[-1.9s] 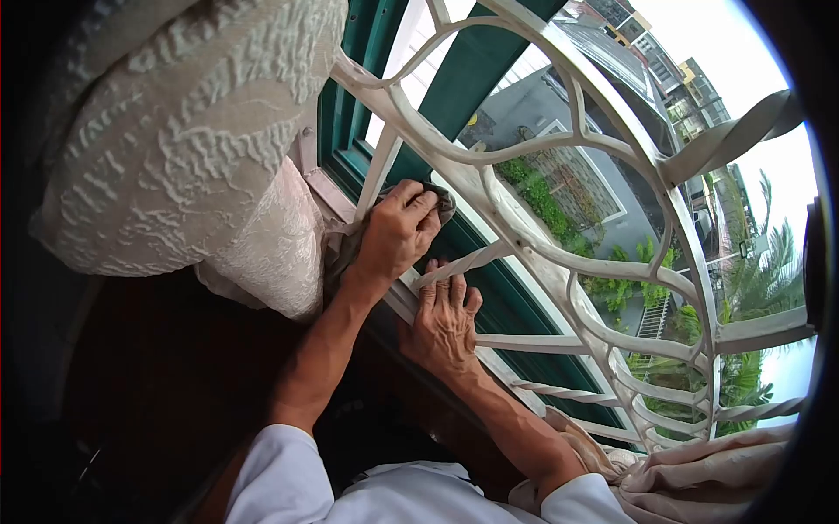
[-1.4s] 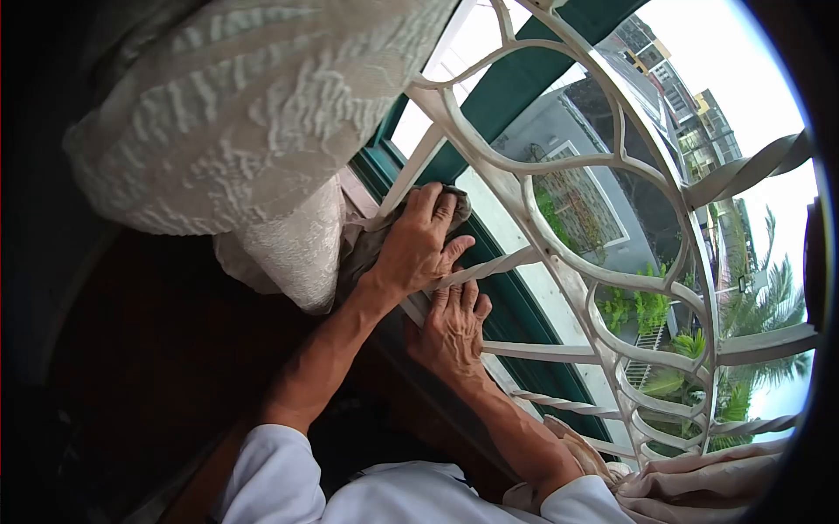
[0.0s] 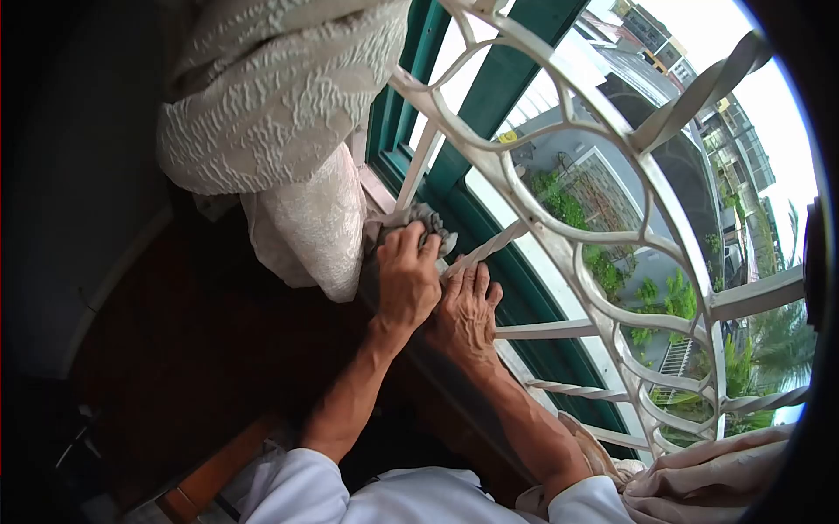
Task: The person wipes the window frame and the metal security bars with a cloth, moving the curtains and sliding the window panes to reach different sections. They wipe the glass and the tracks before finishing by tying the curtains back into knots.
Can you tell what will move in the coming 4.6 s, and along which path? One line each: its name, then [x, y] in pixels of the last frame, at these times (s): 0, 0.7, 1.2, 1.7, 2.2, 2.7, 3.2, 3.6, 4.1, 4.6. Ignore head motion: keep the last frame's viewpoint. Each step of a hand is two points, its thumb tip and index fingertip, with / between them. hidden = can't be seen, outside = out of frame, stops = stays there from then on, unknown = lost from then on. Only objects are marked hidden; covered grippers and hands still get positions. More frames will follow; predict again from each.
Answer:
grey cleaning cloth: [417, 225] [381, 186] [441, 247] [405, 247] [386, 151] [385, 177] [382, 175] [442, 261] [397, 152] [382, 198]
left hand: [429, 254]/[434, 235] [374, 207]/[383, 188] [411, 257]/[424, 239] [388, 251]/[397, 239] [400, 179]/[402, 173] [380, 189]/[387, 176] [371, 203]/[377, 190] [414, 265]/[422, 251] [382, 157]/[383, 142] [392, 178]/[389, 176]
right hand: [432, 316]/[462, 262] [432, 302]/[463, 260] [437, 311]/[466, 260] [436, 306]/[467, 260] [431, 309]/[465, 260] [433, 306]/[466, 263] [447, 303]/[471, 256] [434, 309]/[465, 266] stops

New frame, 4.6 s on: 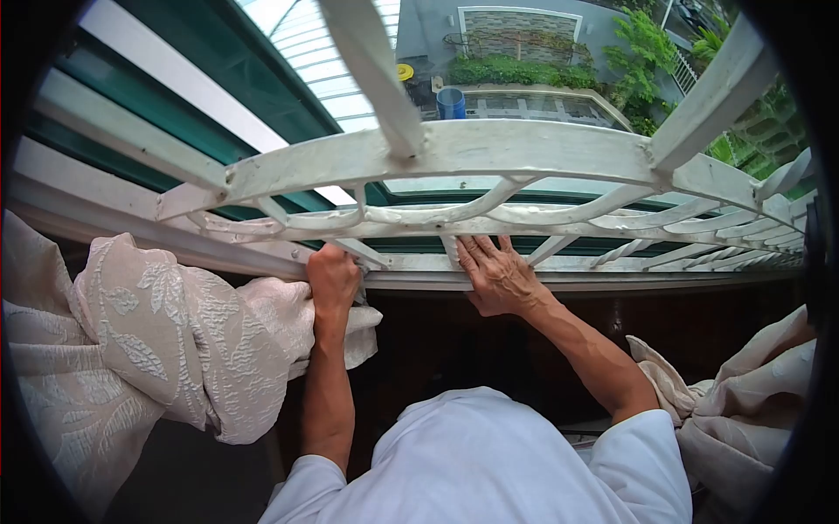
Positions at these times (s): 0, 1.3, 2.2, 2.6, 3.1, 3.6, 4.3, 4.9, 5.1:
grey cleaning cloth: [357, 278] [383, 244] [378, 246] [378, 246] [378, 246] [355, 267] [351, 268] [388, 248] [388, 248]
green-framed sliding window pane: [236, 79] [236, 79] [345, 36] [531, 26] outside stops
left hand: [349, 249]/[347, 249] [380, 237]/[373, 228] [336, 168]/[390, 170] [376, 210]/[376, 198] [385, 211]/[382, 217] [378, 227]/[384, 207] [404, 230]/[387, 213] [429, 230]/[429, 215] [431, 226]/[431, 212]
right hand: [476, 285]/[460, 236] [474, 286]/[457, 236] [476, 285]/[459, 242] [472, 289]/[459, 243] [476, 285]/[463, 236] [476, 283]/[465, 236] [503, 309]/[508, 297] [537, 302]/[540, 296] [513, 320]/[508, 310]

